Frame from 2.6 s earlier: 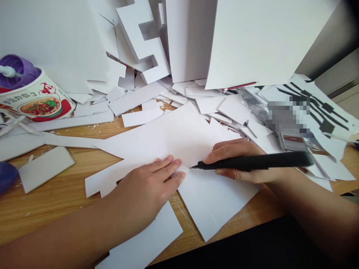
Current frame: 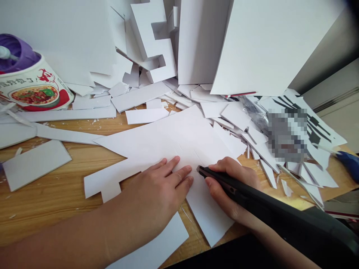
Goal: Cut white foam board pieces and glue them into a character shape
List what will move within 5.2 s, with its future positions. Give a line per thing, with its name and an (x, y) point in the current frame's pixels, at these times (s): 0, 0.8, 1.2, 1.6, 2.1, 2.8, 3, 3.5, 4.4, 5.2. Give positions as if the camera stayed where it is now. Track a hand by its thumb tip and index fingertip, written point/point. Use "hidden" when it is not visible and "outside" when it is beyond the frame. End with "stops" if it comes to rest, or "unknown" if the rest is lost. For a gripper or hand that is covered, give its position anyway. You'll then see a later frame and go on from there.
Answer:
black utility knife: (269, 211) (254, 157) (275, 125) (232, 128) (225, 133) (224, 134) (225, 135) (225, 139) (229, 142) (239, 143)
left hand: (180, 190)/(192, 181) (179, 191)/(192, 180) (177, 192)/(190, 181) (179, 186)/(189, 176) (183, 190)/(191, 176) (180, 192)/(190, 177) (181, 192)/(190, 177) (178, 193)/(189, 177) (179, 195)/(188, 177) (174, 194)/(188, 178)
right hand: (210, 180)/(212, 178) (207, 160)/(208, 162) (215, 132)/(217, 132) (197, 143)/(196, 140) (194, 148)/(191, 145) (193, 148)/(190, 146) (193, 150)/(189, 147) (194, 151)/(192, 150) (198, 152)/(198, 152) (208, 153)/(206, 152)

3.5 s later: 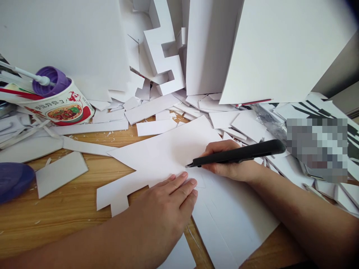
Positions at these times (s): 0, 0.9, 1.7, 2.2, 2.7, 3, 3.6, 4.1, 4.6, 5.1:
black utility knife: (237, 155) (241, 158) (253, 160) (253, 157) (317, 140) (235, 119) outside hidden hidden (306, 203)
white foam board sheet with pencil outlines: (192, 169) (191, 170) (194, 169) (194, 170) (192, 170) (189, 171) (186, 172) (194, 149) (174, 180) (167, 214)
left hand: (185, 212)/(197, 193) (186, 214)/(196, 193) (180, 212)/(196, 195) (183, 210)/(198, 194) (184, 215)/(199, 197) (182, 193)/(189, 177) (164, 153)/(160, 134) (66, 118)/(68, 121) (207, 245)/(185, 217) outside
right hand: (202, 167)/(201, 164) (206, 168)/(206, 166) (218, 168)/(216, 167) (219, 169)/(218, 167) (257, 142)/(252, 126) (206, 118)/(204, 119) (341, 194)/(319, 179) unknown

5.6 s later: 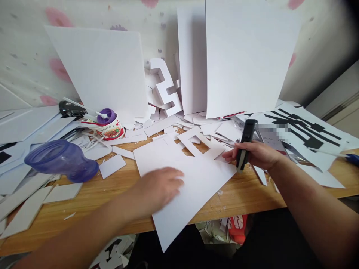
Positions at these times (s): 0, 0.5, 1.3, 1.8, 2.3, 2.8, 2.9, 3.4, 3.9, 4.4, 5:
black utility knife: (246, 143) (224, 162) (218, 170) (216, 179) (217, 183) (221, 188) (222, 190) (228, 194) (234, 203) (240, 210) (247, 219)
white foam board sheet with pencil outlines: (179, 183) (171, 178) (171, 174) (170, 176) (171, 178) (171, 178) (171, 178) stops
left hand: (179, 189)/(183, 189) (183, 188)/(187, 179) (179, 185)/(187, 179) (182, 183)/(185, 173) stops
right hand: (234, 144)/(234, 154) (200, 161)/(198, 158) (193, 167)/(192, 162) (191, 172)/(190, 166) (194, 174)/(192, 169) (197, 177)/(194, 172) (197, 178)/(195, 172) (201, 182)/(198, 176) (207, 188)/(202, 180) (211, 194)/(207, 185) (217, 200)/(211, 190)

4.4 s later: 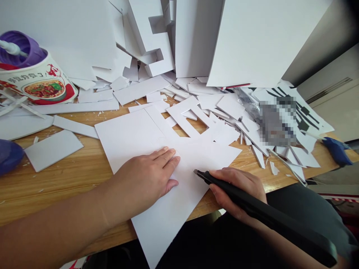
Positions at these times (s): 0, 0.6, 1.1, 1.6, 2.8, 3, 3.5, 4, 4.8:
black utility knife: (261, 212) (274, 226) (278, 231) (279, 227) (265, 167) (238, 160) (238, 164) (236, 177) (254, 202)
white foam board sheet with pencil outlines: (157, 168) (156, 169) (156, 168) (159, 166) (149, 165) (147, 163) (147, 163) (146, 165) (146, 168)
left hand: (177, 178)/(178, 159) (176, 178)/(178, 159) (175, 179)/(180, 159) (175, 179)/(179, 161) (184, 226)/(191, 184) (178, 199)/(183, 169) (178, 198)/(183, 170) (181, 194)/(184, 168) (182, 193)/(184, 167)
right hand: (214, 185)/(210, 176) (222, 193)/(218, 185) (231, 201)/(225, 191) (242, 204)/(241, 192) (218, 157)/(217, 150) (200, 156)/(199, 147) (197, 158)/(196, 149) (198, 162)/(195, 156) (210, 176)/(208, 170)

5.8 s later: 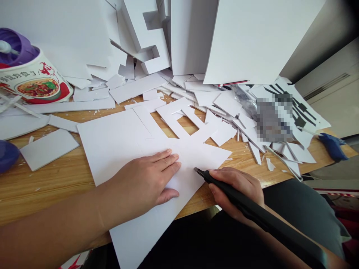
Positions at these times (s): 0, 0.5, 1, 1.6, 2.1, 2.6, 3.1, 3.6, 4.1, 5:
black utility knife: (258, 214) (255, 222) (260, 229) (279, 186) (248, 153) (234, 157) (232, 159) (229, 155) (229, 155) (232, 150)
left hand: (178, 190)/(180, 165) (177, 190)/(180, 165) (177, 190)/(180, 165) (177, 194)/(189, 181) (171, 193)/(188, 188) (172, 194)/(190, 187) (171, 193)/(190, 187) (171, 193)/(191, 187) (171, 199)/(192, 189) (171, 198)/(192, 189)
right hand: (213, 185)/(209, 175) (216, 192)/(212, 182) (225, 200)/(222, 191) (240, 192)/(232, 176) (230, 166)/(221, 155) (210, 167)/(211, 171) (205, 171)/(209, 172) (203, 169)/(209, 171) (204, 172)/(211, 171) (209, 164)/(218, 165)

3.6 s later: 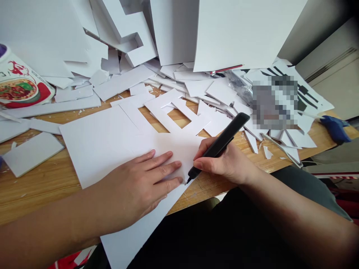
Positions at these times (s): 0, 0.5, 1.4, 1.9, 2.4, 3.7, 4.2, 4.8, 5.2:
black utility knife: (218, 146) (218, 146) (222, 141) (223, 139) (224, 137) (227, 141) (193, 158) (264, 155) (337, 86)
white foam board sheet with pencil outlines: (130, 166) (133, 167) (131, 163) (131, 163) (130, 163) (134, 176) (132, 177) hidden (264, 17)
foam board offcut with rectangular hole: hidden hidden hidden hidden hidden (200, 121) (217, 145) stops
left hand: (162, 190)/(182, 182) (163, 195)/(184, 184) (163, 195)/(184, 183) (163, 194)/(187, 184) (159, 193)/(185, 186) (139, 152)/(141, 154) (90, 194)/(88, 177) unknown
right hand: (191, 163)/(199, 164) (193, 166)/(201, 165) (198, 157)/(208, 157) (200, 155)/(208, 155) (202, 154)/(208, 153) (217, 157)/(214, 151) (193, 184)/(190, 178) (252, 160)/(214, 135) (318, 69)/(287, 81)

